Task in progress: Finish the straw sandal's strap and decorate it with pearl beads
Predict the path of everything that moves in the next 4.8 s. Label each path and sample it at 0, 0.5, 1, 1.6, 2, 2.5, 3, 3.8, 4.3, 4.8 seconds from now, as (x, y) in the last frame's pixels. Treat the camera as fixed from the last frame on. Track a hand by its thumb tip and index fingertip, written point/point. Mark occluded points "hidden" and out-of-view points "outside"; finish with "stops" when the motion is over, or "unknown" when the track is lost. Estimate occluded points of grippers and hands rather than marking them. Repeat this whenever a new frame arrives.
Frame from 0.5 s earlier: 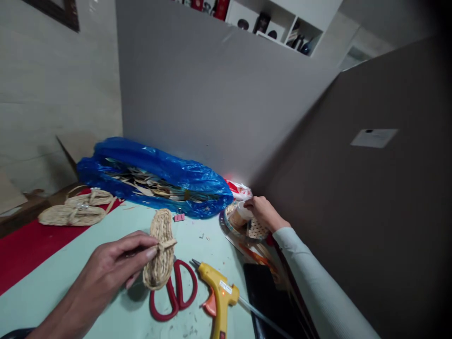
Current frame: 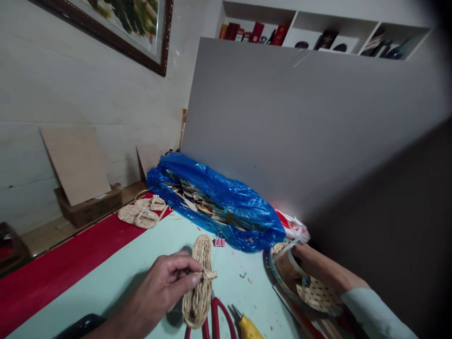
woven straw sandal: (198, 281) (198, 277) (207, 297) (218, 314) (216, 307) (214, 306) (215, 304) (214, 306) (210, 310) (198, 293)
left hand: (204, 275)/(203, 280) (203, 274)/(204, 279) (205, 301)/(203, 307) outside (205, 335)/outside (205, 334)/outside (206, 335)/outside (205, 338)/outside (204, 327)/(212, 337) (209, 285)/(203, 287)
right hand: (296, 260)/(291, 267) (295, 252)/(291, 262) (308, 261)/(302, 260) outside outside outside outside outside outside unknown

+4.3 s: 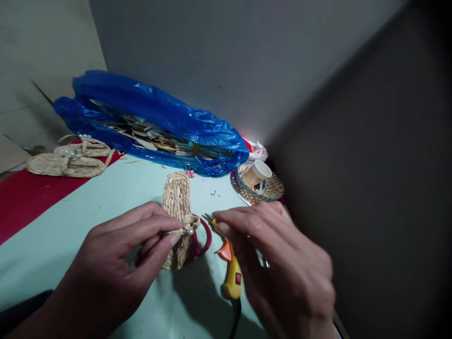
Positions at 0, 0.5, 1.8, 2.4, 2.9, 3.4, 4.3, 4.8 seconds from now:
woven straw sandal: (177, 219) (161, 211) (158, 207) (170, 218) (176, 228) stops
white pearl bead: (191, 231) hidden hidden hidden (184, 221) (184, 225) stops
left hand: (173, 232)/(182, 237) (170, 200)/(167, 206) (161, 196)/(163, 205) (175, 208)/(172, 215) (177, 226)/(178, 237) (174, 231)/(177, 237) stops

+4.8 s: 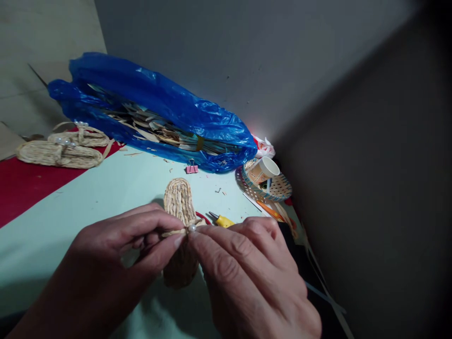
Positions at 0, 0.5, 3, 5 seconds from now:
woven straw sandal: (180, 231) (180, 235) (156, 194) (170, 217)
white pearl bead: (191, 228) (189, 225) (159, 183) (172, 206)
white pearl bead: (192, 232) (189, 232) hidden (175, 213)
left hand: (175, 233)/(180, 239) (181, 228)/(183, 235) (161, 183)/(161, 188) (176, 216)/(164, 210)
right hand: (208, 240)/(189, 240) (225, 240)/(211, 225) (279, 150)/(274, 159) (195, 234)/(179, 230)

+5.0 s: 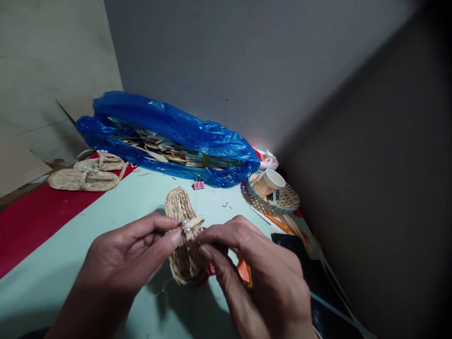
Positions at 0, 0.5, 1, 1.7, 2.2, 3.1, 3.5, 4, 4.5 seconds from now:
woven straw sandal: (184, 235) (190, 236) (189, 236) (188, 235) (184, 225) (204, 236) (209, 227) (197, 246) (188, 223)
white pearl bead: (188, 231) (191, 235) (195, 238) (194, 236) hidden hidden hidden hidden hidden
right hand: (208, 251)/(195, 248) (211, 249)/(202, 249) (215, 245)/(209, 262) (214, 250)/(195, 272) (217, 226)/(220, 207) (217, 228)/(201, 210) (224, 217)/(211, 203) (233, 215)/(219, 200) (209, 224)/(203, 238)

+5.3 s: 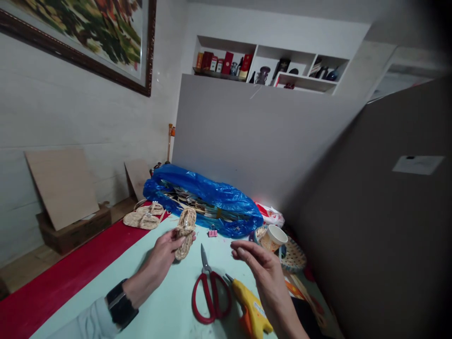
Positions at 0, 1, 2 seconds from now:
woven straw sandal: (185, 233) (136, 202) hidden
left hand: (190, 234)/(189, 229) (137, 191)/(139, 190) unknown
right hand: (237, 247)/(232, 247) (186, 241)/(181, 239) (158, 210)/(157, 208)

